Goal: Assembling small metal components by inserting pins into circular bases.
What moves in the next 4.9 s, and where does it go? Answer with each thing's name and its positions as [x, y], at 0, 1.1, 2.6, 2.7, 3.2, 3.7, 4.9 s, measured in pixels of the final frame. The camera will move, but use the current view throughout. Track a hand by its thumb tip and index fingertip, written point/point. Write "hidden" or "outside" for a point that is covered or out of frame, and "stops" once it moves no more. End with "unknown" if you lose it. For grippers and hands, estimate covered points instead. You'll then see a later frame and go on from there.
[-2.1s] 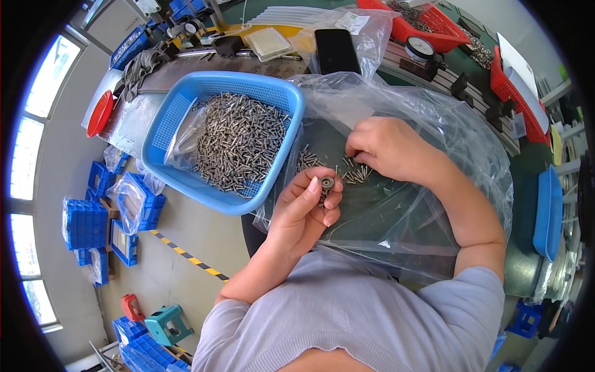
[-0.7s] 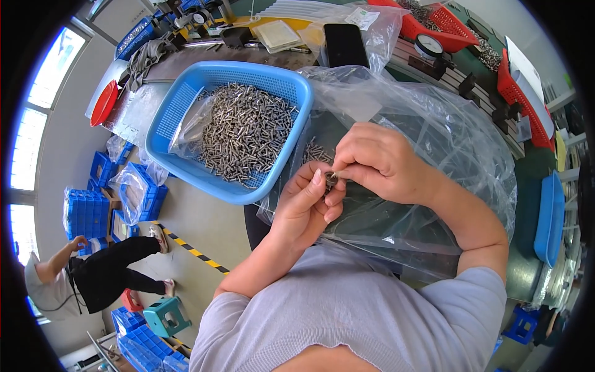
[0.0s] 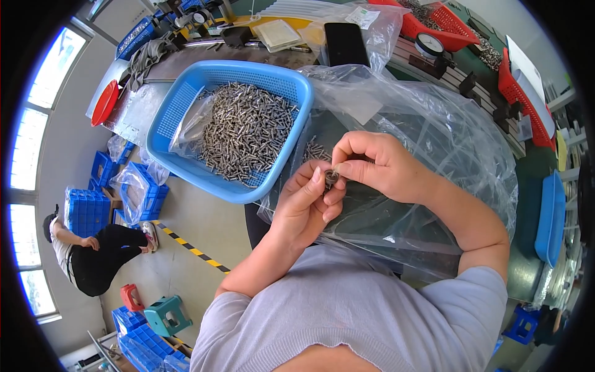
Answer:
small round metal base: [331, 177] [334, 181] [278, 145] [237, 125] hidden hidden hidden
handful of metal pins: [327, 188] hidden [282, 168] [246, 146] hidden hidden hidden
left hand: [315, 170]/[329, 168] [322, 171]/[334, 172] [253, 145]/[285, 137] [222, 128]/[247, 116] [200, 121]/[209, 117] [212, 113]/[221, 113] [213, 126]/[219, 117]
right hand: [340, 169]/[341, 168] [343, 177]/[342, 170] [347, 127]/[344, 120] [346, 128]/[343, 120] [343, 127]/[341, 120] [355, 116]/[349, 109] [355, 125]/[351, 119]

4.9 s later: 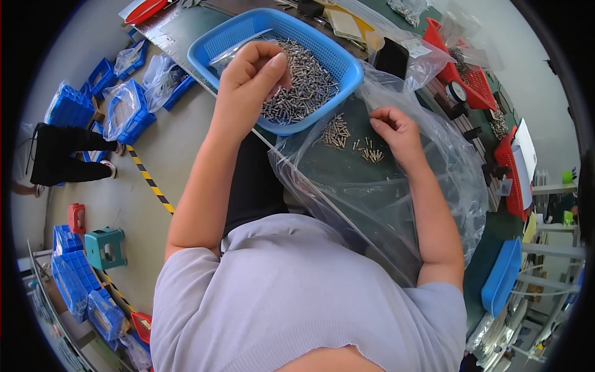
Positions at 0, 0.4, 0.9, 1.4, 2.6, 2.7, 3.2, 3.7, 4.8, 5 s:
small round metal base: hidden hidden [350, 159] [347, 157] [348, 159] [349, 157] [351, 160] [360, 170] [355, 156] [355, 155]
left hand: [283, 57]/[287, 55] [273, 66]/[277, 57] [344, 156]/[350, 152] [340, 149]/[348, 152] [341, 149]/[351, 157] [343, 150]/[352, 158] [345, 154]/[353, 157] [355, 164]/[365, 164] [347, 149]/[359, 152] [347, 149]/[358, 151]
right hand: [373, 123]/[371, 116] [374, 139]/[372, 131] [371, 142]/[373, 137] [361, 149]/[368, 142] [355, 163]/[356, 149] [358, 160]/[363, 149] [361, 166]/[365, 158] [388, 156]/[384, 145] [374, 149]/[373, 140] [377, 146]/[378, 140]

